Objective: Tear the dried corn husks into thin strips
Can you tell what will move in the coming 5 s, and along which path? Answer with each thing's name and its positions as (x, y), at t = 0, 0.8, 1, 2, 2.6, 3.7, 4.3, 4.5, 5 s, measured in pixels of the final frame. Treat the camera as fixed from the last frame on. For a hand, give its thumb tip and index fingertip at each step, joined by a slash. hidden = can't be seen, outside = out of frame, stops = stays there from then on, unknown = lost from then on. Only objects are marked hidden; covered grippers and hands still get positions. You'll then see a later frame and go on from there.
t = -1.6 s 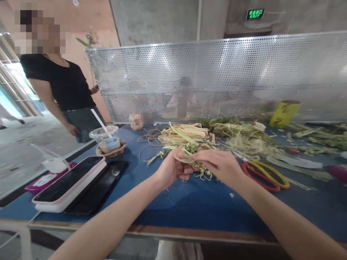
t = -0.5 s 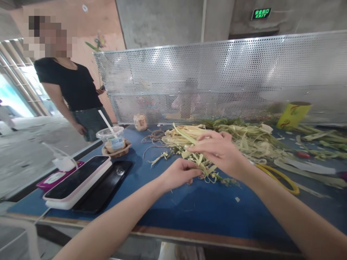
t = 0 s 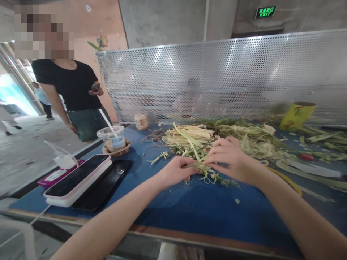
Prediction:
pale green corn husk strips: (200, 165) (199, 164) (199, 164) (198, 156) (202, 161) stops
left hand: (201, 169)/(202, 172) (199, 172)/(205, 166) (203, 175)/(205, 165) (202, 170)/(200, 167) (202, 172)/(189, 157) (200, 161)/(194, 166) (209, 174)/(201, 159) (203, 168)/(198, 158) (209, 174)/(201, 164)
right hand: (210, 165)/(205, 166) (206, 168)/(201, 171) (208, 166)/(203, 168) (206, 166)/(200, 159) (199, 171)/(198, 169) (200, 166)/(207, 168) (202, 170)/(196, 160) (204, 169)/(195, 163) (201, 161)/(201, 164)

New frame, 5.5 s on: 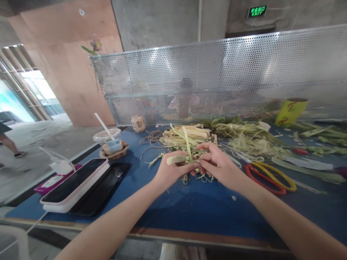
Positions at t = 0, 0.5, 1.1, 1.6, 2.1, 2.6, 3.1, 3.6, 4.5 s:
pale green corn husk strips: (190, 159) (193, 157) (194, 159) (192, 156) (197, 159) (199, 166) (191, 163) (193, 161) (190, 160)
left hand: (200, 164)/(196, 161) (190, 151)/(197, 155) (191, 156)/(194, 146) (188, 152)/(193, 146) (201, 166)/(197, 174) (202, 169)/(206, 173) (199, 169)/(198, 168) (191, 154)/(199, 163) (197, 161)/(192, 144)
right hand: (199, 158)/(198, 151) (199, 163)/(194, 157) (193, 166)/(192, 166) (192, 162)/(197, 165) (199, 156)/(198, 155) (202, 151)/(205, 155) (198, 165)/(194, 157) (199, 163)/(193, 154) (191, 162)/(198, 163)

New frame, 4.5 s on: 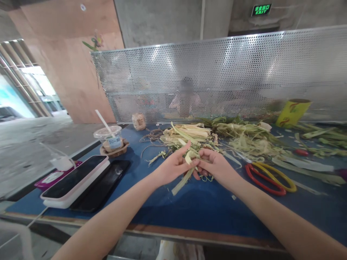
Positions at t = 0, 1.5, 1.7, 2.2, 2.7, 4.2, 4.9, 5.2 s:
pale green corn husk strips: (191, 158) (198, 158) (197, 160) (194, 158) (196, 161) (197, 157) (199, 156) (196, 158)
left hand: (198, 160)/(193, 143) (204, 161)/(202, 167) (203, 161)/(203, 167) (198, 159)/(197, 164) (197, 158)/(198, 165) (188, 152)/(187, 156) (188, 151)/(187, 151) (188, 152)/(188, 153)
right hand: (193, 160)/(199, 162) (201, 156)/(201, 163) (203, 152)/(203, 158) (197, 169)/(202, 174) (204, 171)/(212, 175) (197, 162)/(199, 149) (198, 161)/(206, 151) (194, 166)/(191, 154)

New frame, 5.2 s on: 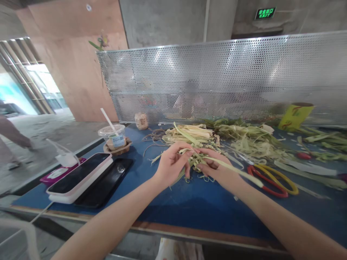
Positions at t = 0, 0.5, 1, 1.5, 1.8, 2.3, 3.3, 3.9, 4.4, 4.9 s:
pale green corn husk strips: (199, 157) (198, 162) (196, 161) (200, 156) (199, 160) (198, 159) (192, 154) (195, 155) (193, 158) (195, 154)
left hand: (192, 151)/(192, 152) (194, 155)/(194, 156) (192, 150)/(191, 156) (198, 155)/(196, 155) (203, 168)/(199, 159) (203, 161)/(204, 154) (196, 155)/(193, 153) (199, 162)/(197, 157) (195, 164)/(197, 160) (198, 158)/(196, 155)
right hand: (197, 165)/(194, 154) (196, 167)/(196, 172) (196, 161)/(195, 167) (201, 154)/(200, 165) (199, 159)/(201, 163) (200, 157)/(195, 164) (200, 163)/(194, 160) (200, 157)/(201, 147) (207, 166)/(199, 165) (200, 159)/(202, 161)

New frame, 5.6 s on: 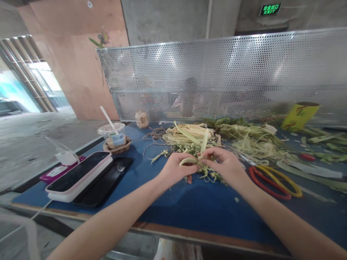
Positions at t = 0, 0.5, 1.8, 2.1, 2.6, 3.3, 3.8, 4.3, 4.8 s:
left hand: (204, 167)/(202, 170) (204, 162)/(202, 166) (201, 157)/(200, 168) (205, 163)/(202, 170) (205, 162)/(203, 170) (203, 161)/(200, 169) (200, 164)/(197, 173) (197, 162)/(197, 167) (199, 153)/(196, 162)
right hand: (201, 160)/(202, 159) (207, 156)/(208, 143) (207, 159)/(206, 150) (207, 159)/(201, 156) (207, 166)/(198, 168) (209, 164)/(204, 165) (206, 171)/(199, 170) (200, 169)/(194, 164) (197, 166)/(198, 155)

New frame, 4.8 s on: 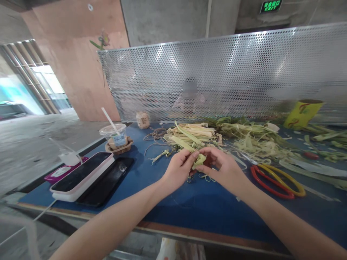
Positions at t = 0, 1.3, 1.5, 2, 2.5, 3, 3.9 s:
pale green corn husk strips: (198, 158) (206, 158) (203, 158) (198, 156) (203, 163) (203, 156) (197, 160)
left hand: (200, 153)/(197, 161) (204, 173)/(198, 156) (207, 174)/(203, 157) (206, 164)/(208, 160) (204, 163)/(204, 167) (202, 157)/(210, 163) (198, 154)/(200, 164)
right hand: (198, 166)/(198, 154) (211, 153)/(209, 147) (209, 154)/(204, 149) (207, 160)/(204, 161) (208, 156)/(209, 158) (204, 158)/(204, 151) (199, 166)/(200, 166)

